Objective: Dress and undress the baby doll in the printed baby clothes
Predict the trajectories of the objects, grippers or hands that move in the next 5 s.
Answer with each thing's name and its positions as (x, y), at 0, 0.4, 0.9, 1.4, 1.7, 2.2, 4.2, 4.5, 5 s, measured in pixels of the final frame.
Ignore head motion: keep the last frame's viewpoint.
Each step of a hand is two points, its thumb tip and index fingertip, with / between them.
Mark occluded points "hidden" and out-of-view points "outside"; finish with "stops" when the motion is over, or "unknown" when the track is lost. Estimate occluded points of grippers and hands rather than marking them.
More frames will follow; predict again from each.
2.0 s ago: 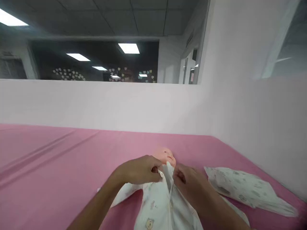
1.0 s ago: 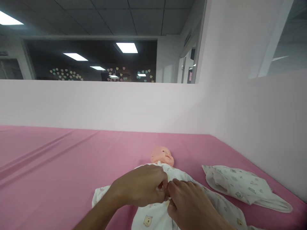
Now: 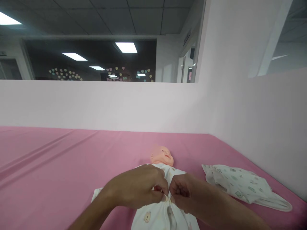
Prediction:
white baby shirt with yellow animal print: (164, 208) (163, 207) (163, 204) (164, 204) (193, 191) (148, 200) (196, 201) (199, 202) (217, 196)
baby doll: (163, 179) (163, 179) (163, 179) (163, 179) (163, 179) (154, 180) (156, 178) (156, 179) (154, 178)
right hand: (183, 198)/(180, 202) (183, 199)/(185, 203) (172, 184)/(175, 190) (179, 182)/(170, 176) (205, 172)/(203, 175) (144, 179)/(142, 175) (226, 197)/(225, 199) (227, 198)/(219, 192) (249, 168)/(244, 168)

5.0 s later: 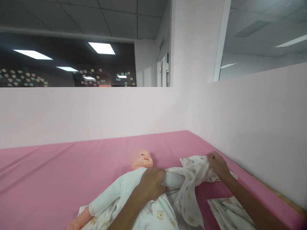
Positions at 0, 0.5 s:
white baby shirt with yellow animal print: (191, 182) (186, 200)
left hand: (162, 186)/(163, 184) (173, 189)/(176, 181)
right hand: (211, 154)/(208, 154) (185, 175)/(185, 181)

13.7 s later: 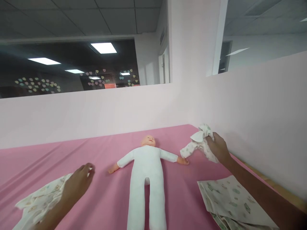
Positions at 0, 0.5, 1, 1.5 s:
white baby shirt with green print: (201, 142) (152, 166) (143, 166) (141, 184)
left hand: (93, 169)/(94, 171) (148, 148)/(151, 146) (112, 147)/(116, 141) (133, 170)/(133, 164)
right hand: (207, 136)/(206, 139) (165, 151)/(158, 151) (188, 149)/(185, 148) (154, 162)/(152, 156)

